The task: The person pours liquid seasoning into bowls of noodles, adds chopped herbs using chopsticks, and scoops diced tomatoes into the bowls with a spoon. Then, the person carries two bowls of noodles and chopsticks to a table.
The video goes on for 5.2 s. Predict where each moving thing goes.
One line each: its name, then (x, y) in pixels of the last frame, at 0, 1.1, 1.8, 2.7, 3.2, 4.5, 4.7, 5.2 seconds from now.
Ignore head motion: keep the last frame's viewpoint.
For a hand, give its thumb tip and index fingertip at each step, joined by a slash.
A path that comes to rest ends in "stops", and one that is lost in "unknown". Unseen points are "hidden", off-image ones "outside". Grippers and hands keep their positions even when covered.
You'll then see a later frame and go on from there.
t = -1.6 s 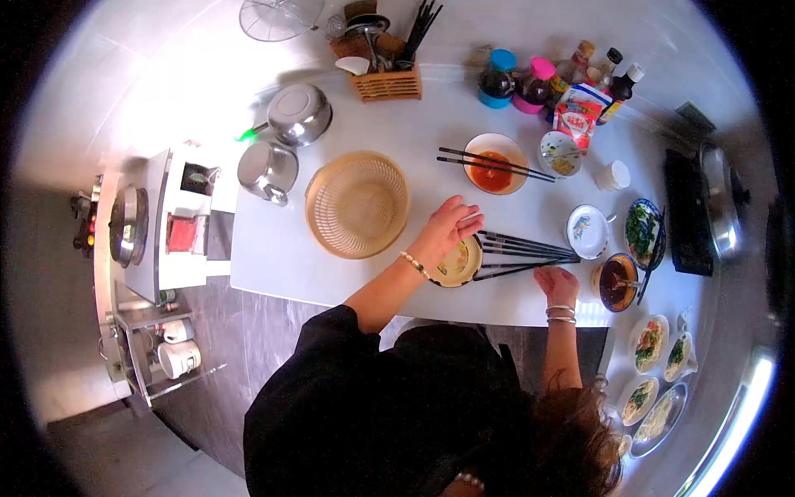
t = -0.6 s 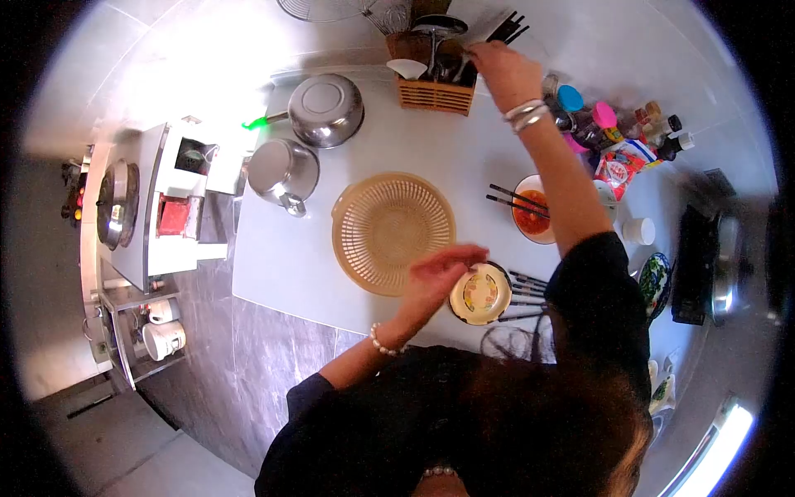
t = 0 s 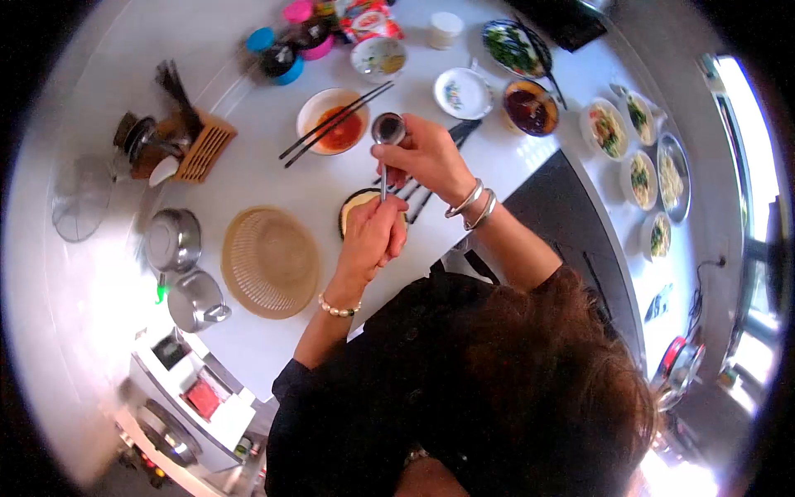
metal spoon: (385, 159) (623, 279) (626, 360) (648, 328) (653, 313) (495, 174) (467, 165) (334, 129)
light blue cloth: (658, 304) (660, 306) (638, 354) (633, 312) (618, 316) (654, 316) stops
white bowl of diced tomatoes: (333, 122) (333, 122) (333, 122) (333, 122) (333, 122) (333, 122) (333, 122) (310, 147)
pair of black chopsticks: (335, 123) (335, 123) (335, 123) (335, 123) (335, 123) (330, 131) (317, 127) (271, 136)
left hand: (395, 202)/(409, 213) (618, 290)/(605, 296) (617, 365)/(608, 369) (639, 335)/(627, 341) (651, 324)/(646, 321) (313, 151)/(309, 136) (303, 144)/(299, 136) (271, 160)/(263, 150)
right hand: (376, 150)/(382, 145) (651, 310)/(659, 307) (644, 357)/(648, 363) (651, 331)/(651, 329) (643, 336)/(646, 333) (522, 200)/(510, 202) (474, 188)/(468, 186) (332, 143)/(345, 145)

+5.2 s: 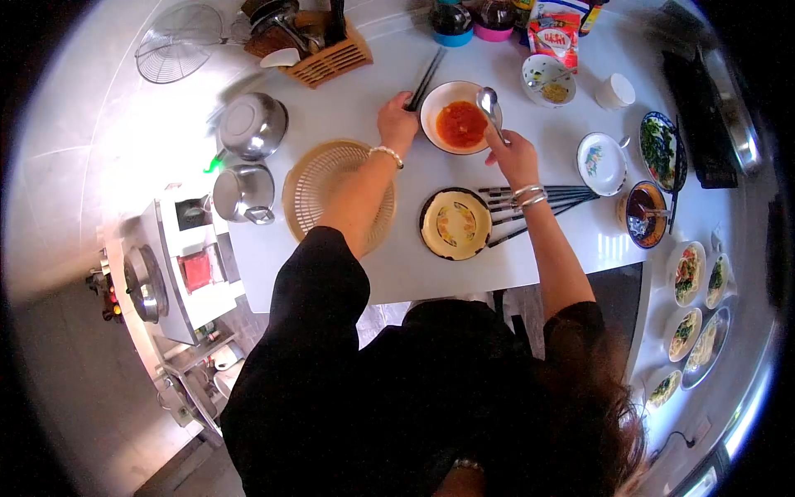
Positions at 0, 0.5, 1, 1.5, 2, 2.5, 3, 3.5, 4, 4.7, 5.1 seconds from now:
metal spoon: (494, 118) (550, 106) (698, 321) (709, 347) (701, 324) (710, 322) (715, 316) (709, 313) (713, 318) (729, 303) (718, 306)
white bowl of diced tomatoes: (458, 118) (506, 116) (679, 264) (703, 324) (710, 300) (711, 256) (711, 256) (712, 288) (714, 268) (723, 284) (728, 286)
pair of black chopsticks: (422, 84) (464, 95) (513, 112) stops
left hand: (412, 108)/(408, 93) (466, 108)/(479, 97) (687, 251)/(679, 223) (714, 319)/(711, 296) (718, 289)/(714, 271) (718, 247)/(711, 230) (716, 250)/(713, 229) (719, 284)/(718, 258) (721, 258)/(717, 241) (733, 277)/(730, 256) (737, 279)/(734, 259)
right hand: (488, 131)/(495, 138) (541, 140)/(537, 142) (688, 355)/(698, 347) (700, 373)/(705, 368) (702, 343)/(699, 338) (708, 344)/(706, 339) (706, 339)/(709, 334) (707, 330)/(706, 327) (712, 339)/(710, 335) (720, 325)/(725, 320) (720, 324)/(716, 319)

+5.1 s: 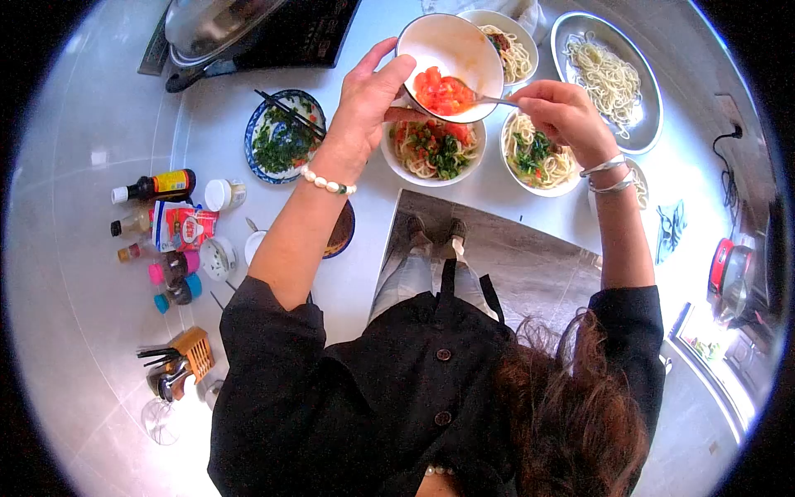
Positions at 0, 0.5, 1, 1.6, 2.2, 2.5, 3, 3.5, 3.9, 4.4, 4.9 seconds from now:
metal spoon: (486, 99) (519, 61) (546, 57) (551, 66) (556, 152) (558, 160) (602, 154) (607, 148) (612, 157) (606, 200) (637, 214)
white bowl of diced tomatoes: (450, 68) (457, 45) (437, 41) (487, 56) (546, 111) (558, 125) (511, 98) (502, 99) (577, 146) (616, 173) (629, 178)
left hand: (414, 63)/(401, 46) (418, 34)/(417, 29) (400, 35)/(398, 30) (451, 42)/(442, 32) (522, 97)/(504, 76) (537, 112)/(518, 87) (478, 90)/(472, 76) (474, 92)/(463, 77) (558, 131)/(544, 99) (604, 162)/(592, 130) (619, 168)/(608, 140)
right hand: (525, 101)/(516, 105) (562, 72)/(552, 72) (568, 72)/(567, 70) (590, 94)/(581, 89) (590, 171)/(581, 167) (592, 180)/(581, 175) (631, 182)/(623, 176) (616, 182)/(618, 174) (628, 199)/(629, 191) (627, 224)/(620, 218) (654, 241)/(646, 234)

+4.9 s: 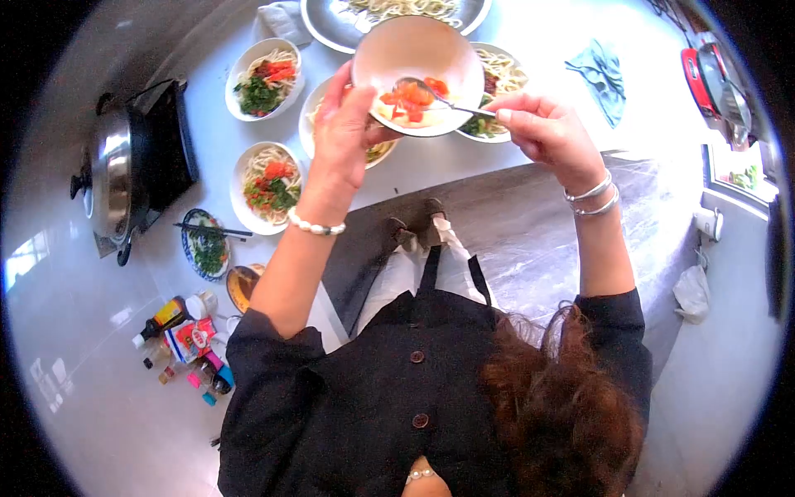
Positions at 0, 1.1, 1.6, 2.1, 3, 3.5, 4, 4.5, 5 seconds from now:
metal spoon: (452, 106) (535, 85) (542, 112) (550, 95) (411, 262) (267, 370) (258, 357) stops
white bowl of diced tomatoes: (417, 76) (493, 74) (501, 81) (404, 85) (389, 264) (267, 377) (263, 362) stops
left hand: (372, 86)/(363, 66) (464, 72)/(440, 40) (464, 75)/(458, 54) (354, 95)/(356, 80) (361, 283)/(355, 238) (273, 397)/(266, 378) (272, 378)/(270, 366) (268, 404)/(264, 397) (304, 376)/(296, 366)
right hand: (506, 116)/(494, 116) (571, 123)/(567, 109) (585, 131)/(574, 127) (579, 117)/(574, 109) (465, 271)/(458, 257) (290, 401)/(295, 358) outside outside (323, 362)/(326, 352)

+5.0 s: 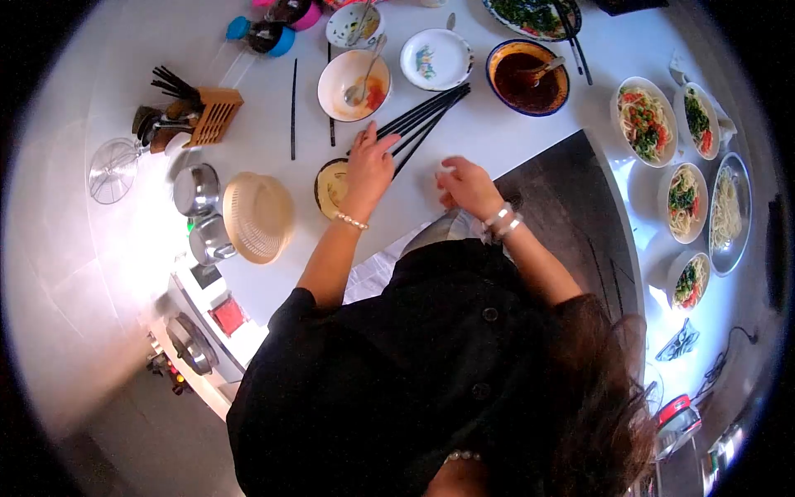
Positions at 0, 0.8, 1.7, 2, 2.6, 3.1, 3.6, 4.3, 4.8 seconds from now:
bundle of black chopsticks: (420, 121) (460, 151) (557, 230) (620, 251) (659, 184) (663, 187) (670, 208) (680, 246) (576, 451)
larger white bowl of noodles: (686, 203) (686, 203) (686, 203) (686, 203) (686, 203) (691, 223) (689, 261) (682, 290) (575, 457)
smaller white bowl of noodles: (689, 281) (689, 281) (689, 281) (689, 281) (689, 281) (689, 281) (689, 281) (686, 285) (544, 460)
left hand: (384, 152)/(394, 135) (412, 175)/(421, 169) (580, 247)/(589, 249) (634, 272)/(643, 271) (666, 208)/(660, 196) (671, 204)/(662, 197) (674, 258)/(677, 233) (686, 276)/(677, 272) (569, 468)/(574, 454)
right hand: (440, 176)/(443, 171) (444, 192)/(476, 204) (587, 302)/(566, 281) (636, 298)/(627, 283) (676, 287)/(669, 268) (692, 251)/(682, 232) (673, 328)/(668, 305) (671, 298)/(675, 291) (524, 462)/(534, 459)

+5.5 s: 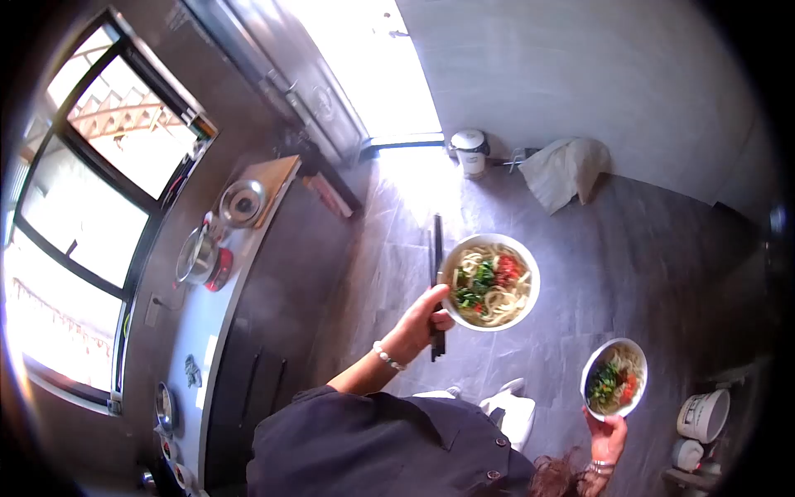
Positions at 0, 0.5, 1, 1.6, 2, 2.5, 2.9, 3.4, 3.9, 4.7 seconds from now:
bundle of black chopsticks: (437, 286) (651, 188) (738, 180) (735, 176) (732, 171) (742, 178) (736, 178) (745, 188) (747, 216) (743, 248)
larger white bowl of noodles: (489, 282) (674, 196) (744, 195) (741, 187) (742, 184) (750, 193) (746, 190) (751, 194) (750, 209) (745, 232)
smaller white bowl of noodles: (615, 379) (715, 291) (757, 261) (762, 256) (759, 248) (765, 247) (766, 242) (766, 233) (757, 234) (749, 227)
left hand: (444, 288)/(446, 299) (656, 187)/(656, 195) (739, 180)/(739, 186) (736, 175)/(735, 180) (732, 171)/(732, 175) (744, 179)/(743, 184) (738, 182)/(738, 185) (747, 191)/(746, 194) (748, 217)/(748, 220) (744, 247)/(743, 246)
right hand: (611, 419)/(609, 399) (717, 314)/(710, 308) (761, 269)/(758, 270) (762, 265)/(760, 266) (760, 257)/(758, 259) (769, 252)/(766, 254) (768, 252)/(766, 251) unknown

